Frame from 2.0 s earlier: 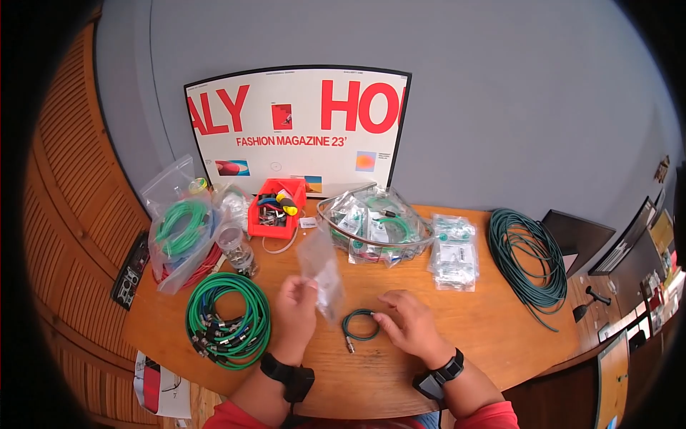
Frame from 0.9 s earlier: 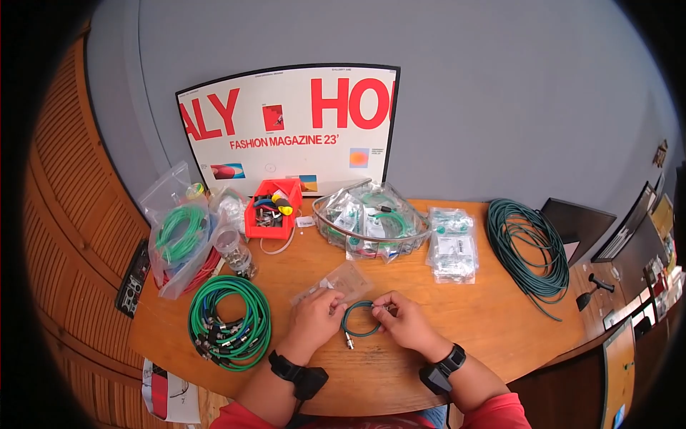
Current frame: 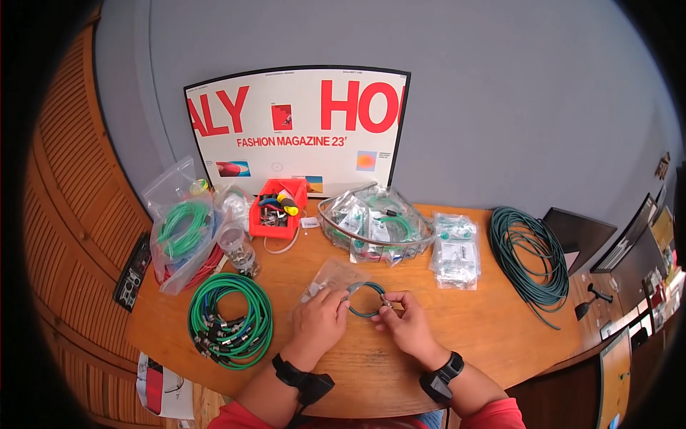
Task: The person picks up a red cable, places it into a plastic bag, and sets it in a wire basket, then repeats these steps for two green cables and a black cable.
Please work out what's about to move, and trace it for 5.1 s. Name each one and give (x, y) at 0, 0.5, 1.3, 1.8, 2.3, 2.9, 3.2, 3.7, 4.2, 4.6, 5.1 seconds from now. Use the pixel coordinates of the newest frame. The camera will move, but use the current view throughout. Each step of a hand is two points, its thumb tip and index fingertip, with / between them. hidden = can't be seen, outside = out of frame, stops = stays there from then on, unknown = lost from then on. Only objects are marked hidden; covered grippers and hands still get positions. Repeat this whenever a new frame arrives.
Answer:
short dark green cable: (366, 299) (363, 300) (364, 324) (369, 318) (364, 314) (371, 297) (375, 295) (365, 302) (364, 319) (366, 325) (365, 319)
clear labeled plastic bag: (333, 285) (332, 285) (346, 296) (348, 299) (345, 296) (356, 282) (358, 284) (355, 309) (363, 321) (369, 328) (366, 323)
left hand: (347, 303)/(345, 294) (343, 299)/(343, 291) (358, 316)/(366, 307) (361, 326)/(373, 313) (363, 319)/(368, 306) (348, 318)/(351, 296) (349, 314)/(354, 295) (335, 293)/(327, 281) (347, 297)/(360, 299) (365, 311)/(372, 300) (358, 305)/(363, 291)
right hand: (382, 308)/(384, 298) (381, 310)/(382, 300) (380, 314)/(381, 304) (384, 305)/(394, 302) (380, 307)/(389, 305) (393, 299)/(398, 298) (396, 294)/(401, 294) (387, 303)/(394, 300) (392, 304)/(393, 293) (391, 303)/(390, 296) (374, 323)/(367, 317)

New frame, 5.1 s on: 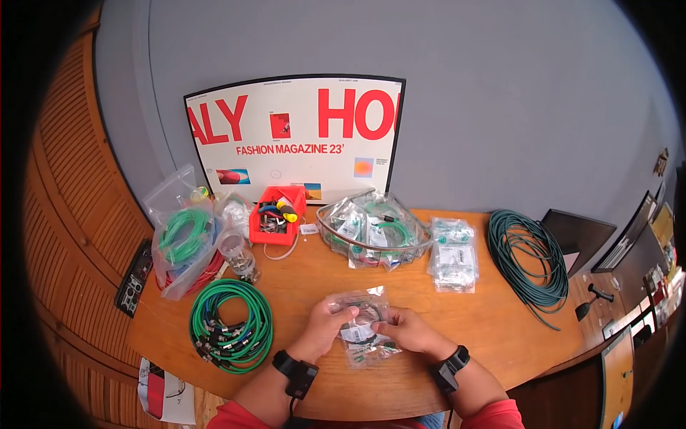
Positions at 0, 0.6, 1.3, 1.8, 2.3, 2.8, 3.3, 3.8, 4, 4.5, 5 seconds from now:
short dark green cable: (363, 323) (364, 313) (364, 205) hidden hidden hidden hidden hidden hidden (364, 227) (364, 227)
clear labeled plastic bag: (364, 327) (366, 313) (366, 204) (349, 219) (365, 223) stops
short bright green cable: hidden hidden hidden hidden hidden (232, 291) (213, 292) (339, 260) (385, 258) (404, 278) (363, 262)
left hand: (356, 309)/(361, 296) (347, 301)/(348, 295) (352, 304)/(351, 300) (355, 304)/(354, 300) (359, 319)/(355, 310) (358, 327)/(357, 320) (355, 320)/(355, 314) (357, 312)/(364, 312) (352, 312)/(359, 304) (330, 315)/(341, 310) (297, 285)/(303, 271)
right hand: (373, 327)/(366, 321) (378, 318)/(379, 313) (381, 206)/(383, 203) (351, 219)/(353, 215) (284, 282)/(294, 278) (240, 301)/(253, 292) (226, 297)/(229, 289) (373, 266)/(368, 261) (420, 273)/(415, 269) (430, 288)/(431, 282) (427, 302)/(431, 297)

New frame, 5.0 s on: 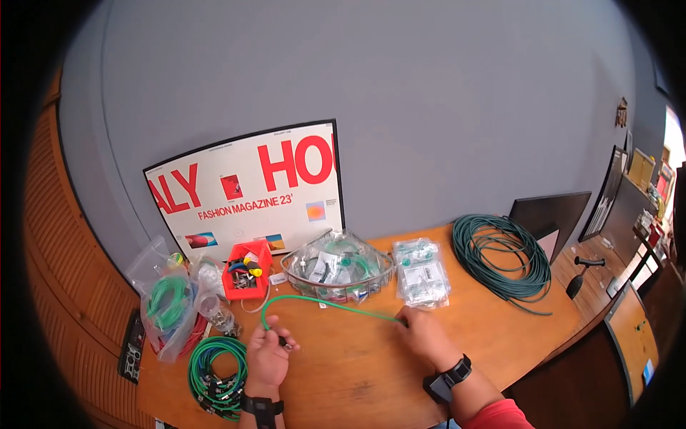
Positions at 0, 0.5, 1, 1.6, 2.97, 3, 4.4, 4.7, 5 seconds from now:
short bright green cable: (325, 302) (347, 352) (345, 357) (341, 348) (343, 344) (342, 345) (340, 343) (340, 352) (343, 353)
left hand: (267, 334)/(271, 320) (332, 358)/(347, 353) (320, 354)/(344, 350) (323, 343)/(336, 341) (336, 355)/(332, 348) (334, 354)/(329, 347) (334, 348)/(341, 350) (335, 350)/(337, 350) (338, 354)/(338, 354)
right hand: (397, 326)/(400, 320) (361, 354)/(362, 347) (366, 339)/(365, 342) (356, 345)/(356, 354) (354, 342)/(356, 352) (354, 344)/(355, 353) (360, 345)/(357, 335) (392, 317)/(395, 309) (438, 300)/(456, 285)

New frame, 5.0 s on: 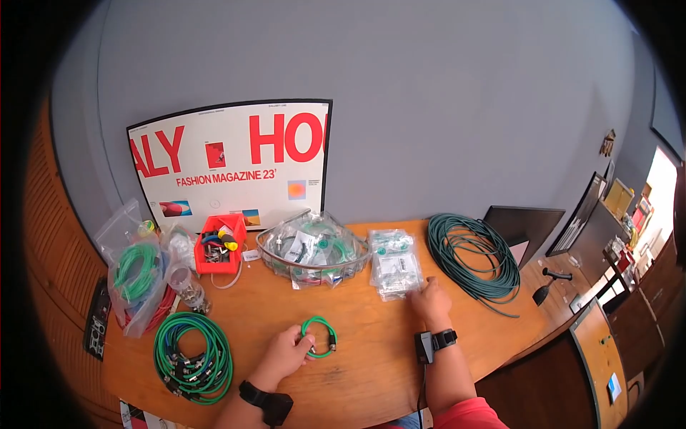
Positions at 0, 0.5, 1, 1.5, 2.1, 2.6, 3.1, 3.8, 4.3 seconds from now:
short bright green cable: (317, 337) (330, 342) (332, 347) (334, 344) (353, 328) (364, 307) (347, 305) (368, 288) (373, 313)
clear labeled plastic bag: (394, 265) (393, 261) (315, 304) (293, 311) (297, 314) (328, 329) (338, 359) (323, 357) (297, 314)
left hand: (312, 337)/(311, 337) (318, 342)/(308, 346) (268, 310)/(296, 304) (294, 324)/(286, 307) (288, 322)/(284, 308) (294, 331)/(301, 328) (326, 348)/(320, 331) (312, 352)/(306, 345) (277, 314)/(272, 310)
right hand: (412, 291)/(430, 278) (406, 281)/(407, 280) (352, 305)/(352, 310) (340, 337)/(352, 330) (365, 317)/(371, 312) (365, 300)/(363, 292) (358, 303)/(356, 297) (385, 284)/(384, 276) (382, 294)/(375, 292)

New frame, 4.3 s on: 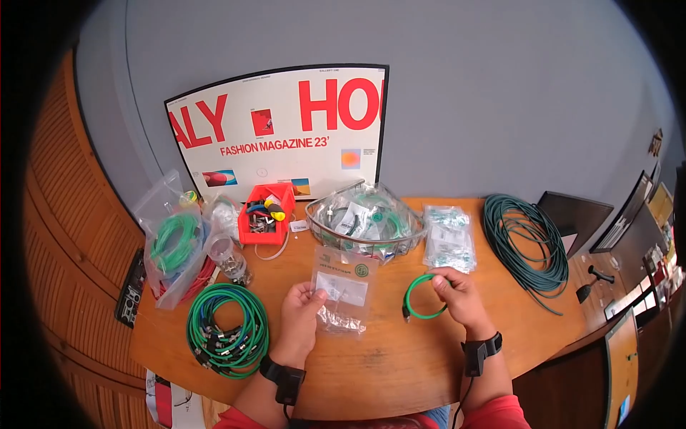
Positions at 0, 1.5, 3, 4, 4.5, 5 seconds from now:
short bright green cable: (426, 296) (397, 296) (369, 314) (360, 327) (369, 322) (399, 246)
clear labeled plastic bag: (343, 291) (353, 296) (356, 313) (353, 316) (364, 309) (399, 237)
left hand: (322, 291)/(317, 286) (340, 297)/(350, 290) (344, 297)/(355, 288) (339, 296)/(346, 285) (341, 300)/(347, 289) (336, 295)/(343, 298)
right hand: (437, 277)/(430, 273) (414, 277)/(406, 279) (385, 305)/(388, 294) (379, 314)/(378, 316) (386, 298)/(390, 308) (420, 229)/(422, 235)

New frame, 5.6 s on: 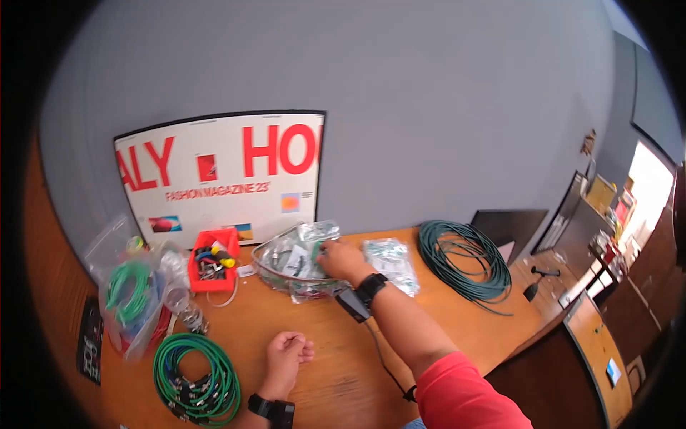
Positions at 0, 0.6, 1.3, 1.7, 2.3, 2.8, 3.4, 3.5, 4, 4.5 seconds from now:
short dark green cable: hidden hidden hidden (221, 363) (154, 351) (348, 341) (344, 289) (339, 290) (334, 293) (332, 347)
left hand: (301, 336)/(303, 337) (304, 338)/(304, 337) (231, 368)/(220, 364) (220, 375)/(216, 364) (133, 368)/(130, 357) (289, 380)/(285, 362) (250, 319)/(252, 307) (242, 319)/(244, 306) (235, 320)/(250, 312) (319, 347)/(326, 335)
right hand: (321, 257)/(327, 247) (340, 334)/(340, 329) (345, 346)/(344, 342) (345, 345)/(345, 341) (345, 345)/(345, 342) (357, 336)/(370, 298) (395, 289)/(395, 296) (401, 288)/(404, 292) (411, 294)/(412, 292) (368, 363)/(361, 360)

